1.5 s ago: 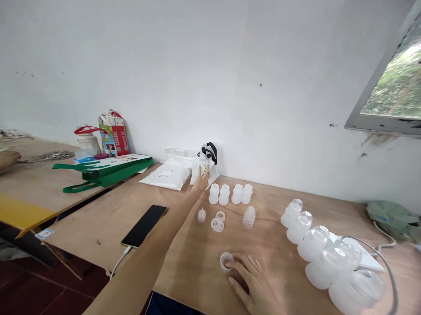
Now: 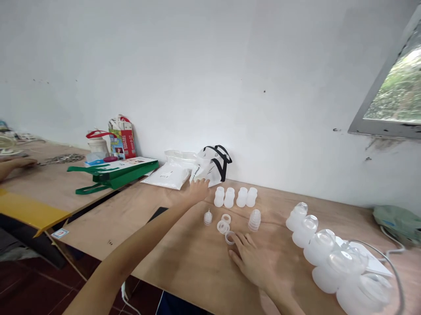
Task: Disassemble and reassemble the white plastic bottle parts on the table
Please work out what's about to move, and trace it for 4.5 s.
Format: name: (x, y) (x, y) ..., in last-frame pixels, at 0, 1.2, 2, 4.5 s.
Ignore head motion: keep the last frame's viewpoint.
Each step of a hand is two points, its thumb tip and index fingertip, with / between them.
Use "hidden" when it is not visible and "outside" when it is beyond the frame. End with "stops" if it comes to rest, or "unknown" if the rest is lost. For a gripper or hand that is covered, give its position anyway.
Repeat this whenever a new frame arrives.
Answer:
translucent screw ring: (231, 237) (232, 244) (231, 244) (225, 245)
left hand: (207, 189)/(209, 183) (202, 143)/(197, 144) (187, 159)/(190, 156) unknown
right hand: (234, 251)/(228, 238) (237, 266)/(230, 249) stops

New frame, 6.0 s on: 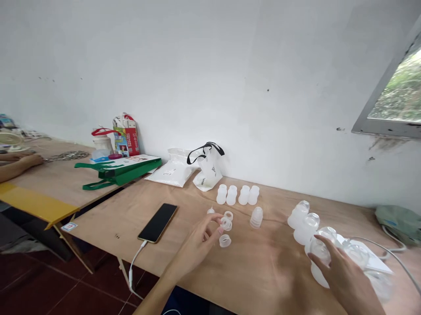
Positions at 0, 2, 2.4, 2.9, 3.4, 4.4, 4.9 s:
frosted baby bottle body: (322, 270) (247, 255) (243, 257) (257, 248) (281, 242) (246, 259) (244, 260)
clear dome bottle cap: (318, 248) hidden (227, 237) (220, 221) (260, 210) stops
clear silicone nipple: hidden (239, 242) (234, 245) (249, 235) (278, 225) (237, 248) (233, 248)
translucent screw ring: hidden (242, 247) (238, 251) (251, 240) (279, 232) (240, 253) (238, 254)
right hand: (313, 251)/(312, 242) (235, 253)/(240, 258) (234, 258)/(239, 260) (245, 246)/(249, 250) (267, 235)/(272, 242) (240, 258)/(244, 262) (236, 260)/(239, 264)

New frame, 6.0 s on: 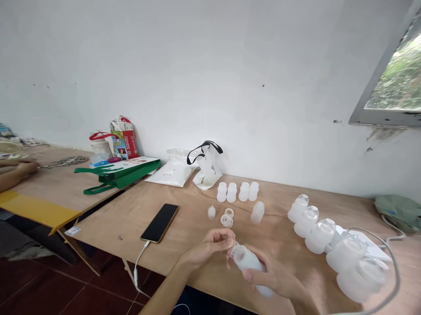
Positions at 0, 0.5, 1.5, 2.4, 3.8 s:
frosted baby bottle body: (253, 267) (254, 250) (255, 249) (253, 249) (255, 262)
clear silicone nipple: (233, 249) (218, 231) (213, 202) hidden (211, 209)
translucent screw ring: (240, 255) (243, 245) (244, 243) (242, 244) (241, 246)
left hand: (236, 241)/(232, 249) (218, 220)/(213, 235) (216, 197)/(216, 200) unknown
right hand: (241, 272)/(234, 262) (248, 255)/(240, 239) (249, 255)/(241, 239) (247, 256)/(240, 239) (240, 257)/(245, 247)

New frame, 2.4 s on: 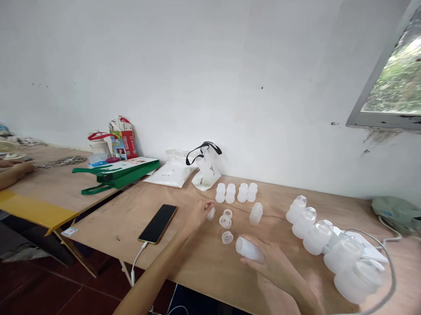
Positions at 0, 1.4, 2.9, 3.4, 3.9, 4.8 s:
frosted baby bottle body: (251, 250) (252, 263) (241, 258) (240, 259) (240, 246) (232, 199)
translucent screw ring: (240, 245) (239, 247) (234, 249) (233, 247) (219, 227) (230, 232)
right hand: (245, 257)/(238, 240) (238, 258)/(243, 248) (237, 261)/(235, 231) (233, 254)/(236, 229) (234, 249)/(240, 228) (233, 200)/(233, 193)

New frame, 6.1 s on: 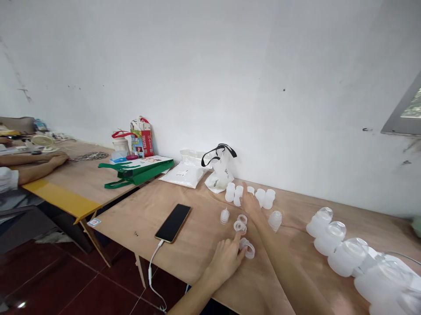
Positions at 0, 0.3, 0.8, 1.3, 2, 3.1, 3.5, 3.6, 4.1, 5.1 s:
translucent screw ring: (249, 251) (248, 250) (248, 250) (252, 246) (253, 241) stops
frosted baby bottle with collar: (344, 261) (344, 261) (344, 261) (342, 260) (339, 259) (279, 272) (260, 279) (264, 288) (253, 270) (260, 265)
clear dome bottle cap: (357, 249) (357, 249) (357, 249) (357, 249) hidden (282, 255) (253, 255) (250, 260) (245, 254) (250, 251)
left hand: (245, 249)/(243, 235) (244, 248)/(243, 237) (244, 248)/(241, 234) (256, 253)/(252, 255) (256, 264)/(259, 259) (270, 267)/(266, 257) (262, 267)/(259, 254) (261, 272)/(256, 261) (256, 255)/(246, 257) (261, 251)/(249, 258)
right hand: (241, 198)/(243, 187) (236, 201)/(239, 197) (238, 199)/(239, 183) (300, 216)/(302, 207) (326, 232)/(330, 224) (277, 260)/(277, 245) (250, 271)/(245, 252) (245, 280)/(243, 266) (246, 272)/(246, 266) (254, 262)/(249, 262)

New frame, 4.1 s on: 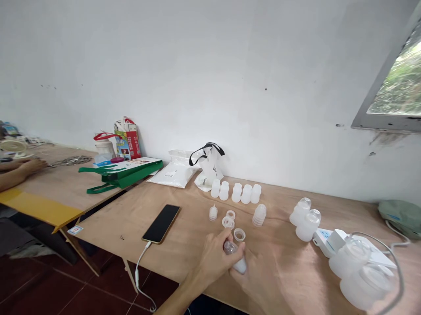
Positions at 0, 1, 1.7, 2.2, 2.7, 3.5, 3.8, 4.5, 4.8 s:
frosted baby bottle with collar: (238, 262) (243, 256) (256, 247) (279, 240) (281, 238) (255, 254) (249, 256) (258, 247) (262, 245)
clear dome bottle cap: (230, 248) (233, 244) (211, 215) (257, 202) (260, 204) (265, 207) stops
clear silicone nipple: hidden hidden (250, 238) (274, 230) (275, 228) (248, 248) (241, 247) (231, 228) (234, 226)
left hand: (240, 247)/(230, 250) (243, 243)/(233, 251) (210, 216)/(209, 211) (253, 206)/(258, 200) unknown
right hand: (232, 264)/(232, 259) (238, 254)/(234, 255) (251, 246)/(252, 251) (266, 237)/(274, 244) (269, 235)/(275, 243) (251, 255)/(250, 256) (250, 256)/(246, 252) (248, 246)/(255, 252) (252, 244)/(259, 250)

